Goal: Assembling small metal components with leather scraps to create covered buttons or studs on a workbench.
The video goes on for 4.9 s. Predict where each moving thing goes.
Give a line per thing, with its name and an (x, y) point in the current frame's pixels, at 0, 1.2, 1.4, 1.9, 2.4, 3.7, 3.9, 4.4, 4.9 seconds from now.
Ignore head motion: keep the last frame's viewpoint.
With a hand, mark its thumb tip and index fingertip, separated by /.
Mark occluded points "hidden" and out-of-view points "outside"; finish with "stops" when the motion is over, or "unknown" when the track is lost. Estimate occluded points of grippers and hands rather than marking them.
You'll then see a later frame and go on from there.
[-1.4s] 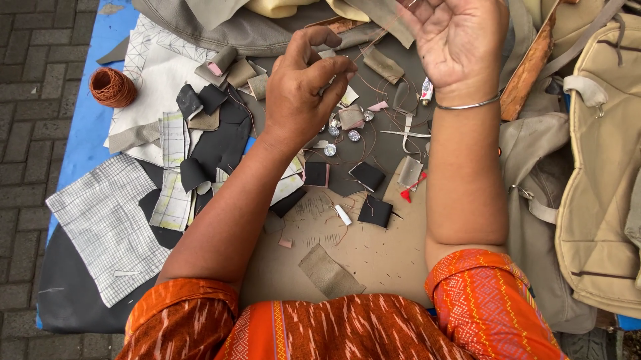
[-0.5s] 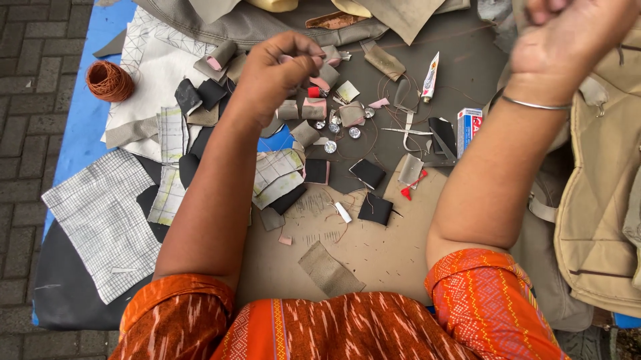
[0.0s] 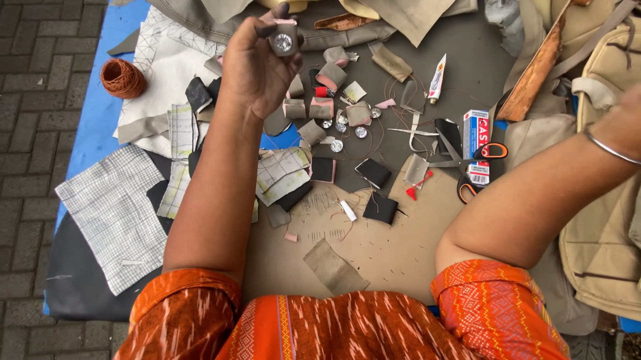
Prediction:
gray leather-wrapped pink foam piece: (284, 38) (308, 73) (312, 72) (316, 75) (278, 58) (284, 69) (273, 67) (271, 63) (260, 65)
gray leather-wrapped pink foam piece: (332, 76) (332, 76) (332, 76) (332, 76) (332, 76) (332, 76) (333, 68) (325, 59) (315, 46)
shiny crystal button: (283, 43) (313, 74) (319, 76) (331, 74) (360, 71) hidden hidden hidden hidden
left hand: (271, 29)/(285, 6) (295, 65)/(305, 60) (309, 73)/(312, 61) (311, 72)/(313, 61) (264, 51)/(273, 45) (293, 65)/(280, 53) (277, 60)/(270, 50) (277, 50)/(261, 45) (261, 49)/(250, 52)
right hand: (638, 7)/(625, 13) (368, 55)/(362, 44) (319, 81)/(320, 68) (337, 70)/(331, 63) (366, 67)/(357, 63) (346, 64)/(340, 51) (324, 77)/(332, 54) (306, 58)/(300, 57) (321, 56)/(315, 38)

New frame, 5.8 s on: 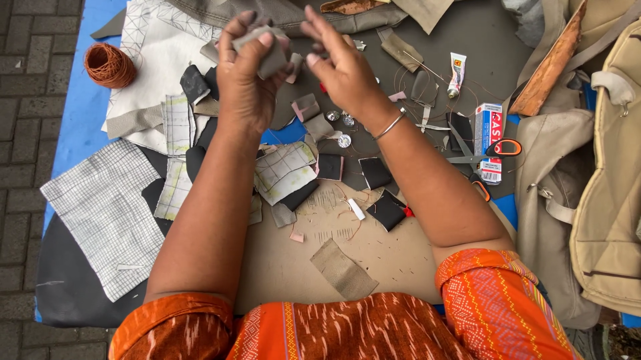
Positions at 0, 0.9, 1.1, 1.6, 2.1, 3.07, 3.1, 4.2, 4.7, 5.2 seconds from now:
gray leather-wrapped pink foam piece: (264, 52) (256, 52) (278, 66) (277, 60) (277, 54) hidden hidden hidden hidden hidden
gray leather roll: hidden (319, 65) (315, 54) (316, 52) (317, 51) (313, 50) (313, 51) (387, 21) stops
left hand: (267, 37)/(250, 17) (276, 45)/(256, 35) (311, 77)/(277, 42) (300, 68)/(294, 18) (257, 66)/(248, 53) (307, 56)/(293, 37) (305, 55)/(293, 39) (278, 67)/(281, 50) (289, 56)/(269, 43) (301, 56)/(295, 35)
right hand: (312, 58)/(310, 9) (339, 74)/(334, 74) (320, 53)/(323, 50) (302, 43)/(296, 25) (312, 59)/(307, 41) (320, 57)/(318, 39) (320, 58)/(317, 40) (326, 101)/(311, 86) (361, 104)/(364, 98) (335, 144)/(330, 128)

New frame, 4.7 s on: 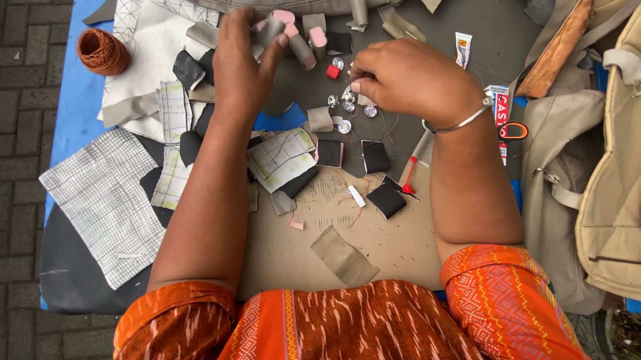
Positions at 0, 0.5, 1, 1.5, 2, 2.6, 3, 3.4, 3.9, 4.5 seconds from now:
gray leather-wrapped pink foam piece: hidden hidden (321, 50) (309, 41) (362, 75) (323, 42) (296, 24) (315, 22) (304, 20) (311, 26)
left hand: (284, 38)/(262, 23) (294, 35)/(288, 13) (304, 48)/(302, 33) (307, 49)/(294, 22) (305, 48)/(300, 20) (311, 46)/(308, 27) (280, 25)/(278, 14) (299, 35)/(290, 18) (300, 32)/(292, 5) (316, 49)/(299, 8)
right hand: (358, 86)/(361, 81) (332, 130)/(328, 113) (348, 57)/(317, 34) (318, 49)/(317, 30) (363, 95)/(361, 66) (343, 52)/(334, 20) (388, 61)/(365, 62) (333, 32)/(333, 11) (328, 35)/(326, 20) (330, 36)/(332, 33)

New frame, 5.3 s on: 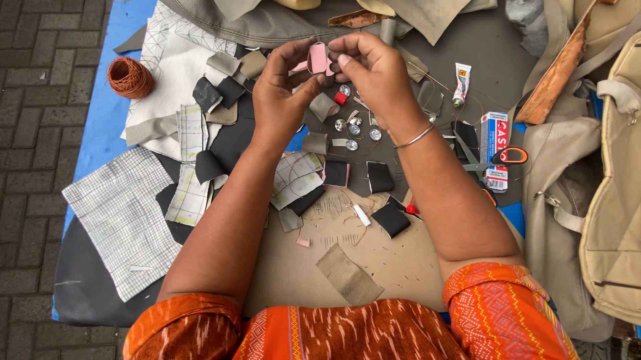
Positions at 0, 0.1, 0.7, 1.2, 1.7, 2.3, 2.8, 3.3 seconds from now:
gray leather-wrapped pink foam piece: (319, 58) (314, 56) (305, 61) (299, 66) stops
left hand: (325, 77)/(308, 46) (322, 73)/(304, 44) (319, 67)/(315, 59) (326, 76)/(333, 67) (328, 78)/(323, 77) (322, 76)/(317, 80) (326, 76)/(320, 100) (337, 121)/(332, 112)
right hand: (341, 60)/(332, 46) (339, 56)/(334, 49) (351, 44)/(319, 63) (325, 68)/(328, 30) (328, 69)/(330, 33) (337, 69)/(335, 41) (415, 39)/(438, 44) (367, 101)/(367, 95)

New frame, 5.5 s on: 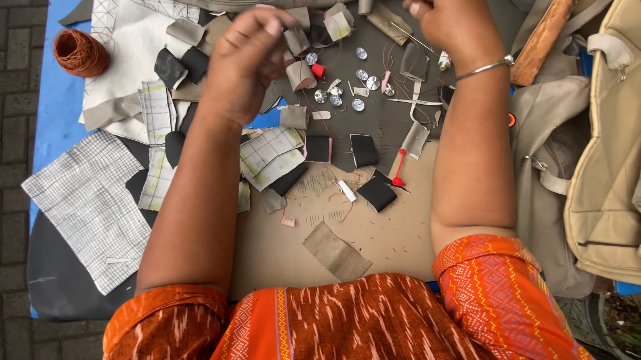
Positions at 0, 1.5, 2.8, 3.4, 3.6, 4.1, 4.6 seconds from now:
gray leather-wrapped foam piece: (299, 75) (301, 49) (314, 35) (319, 41) (317, 46) (330, 61) (323, 66)
shiny crystal button: (362, 54) (362, 54) (362, 54) (368, 41) (364, 30) (343, 36) (328, 48)
left hand: (275, 23)/(289, 23) (318, 73)/(291, 39) (304, 36)/(313, 14) (310, 45)/(316, 34) (317, 54)/(319, 28) (328, 60)/(337, 50) (323, 54)/(324, 52)

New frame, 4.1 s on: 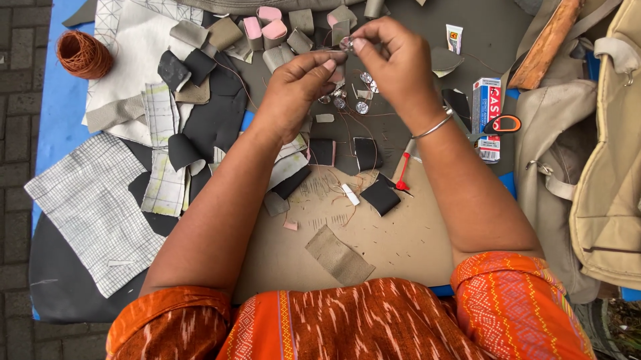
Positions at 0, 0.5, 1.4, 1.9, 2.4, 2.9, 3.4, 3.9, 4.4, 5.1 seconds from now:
gray leather-wrapped foam piece: (334, 66) (326, 71) (325, 57) (327, 58) (323, 54) (306, 41) (316, 42) (317, 48) (316, 50) (317, 54)
shiny crystal button: (348, 44) (333, 56) (336, 55) (339, 56) (335, 57) (309, 42) (320, 43) (321, 48) stops
long needle with orange thread: hidden hidden hidden hidden hidden (336, 46) (329, 67) (329, 69) (325, 65) (319, 47)
left hand: (332, 65)/(341, 55) (327, 59)/(327, 57) (335, 67)/(333, 57) (339, 74)/(325, 43) (336, 69)/(326, 31) (308, 47)/(299, 28) (320, 52)/(310, 27) (323, 58)/(315, 36) (318, 53)/(311, 38) (319, 54)/(312, 44)
right hand: (357, 41)/(357, 40) (340, 54)/(337, 52) (340, 58)/(346, 50) (342, 54)/(346, 49) (339, 56)/(343, 53) (349, 62)/(336, 59) (330, 80)/(337, 92) (328, 80)/(328, 95) (325, 76)/(322, 83) (330, 69)/(334, 72)

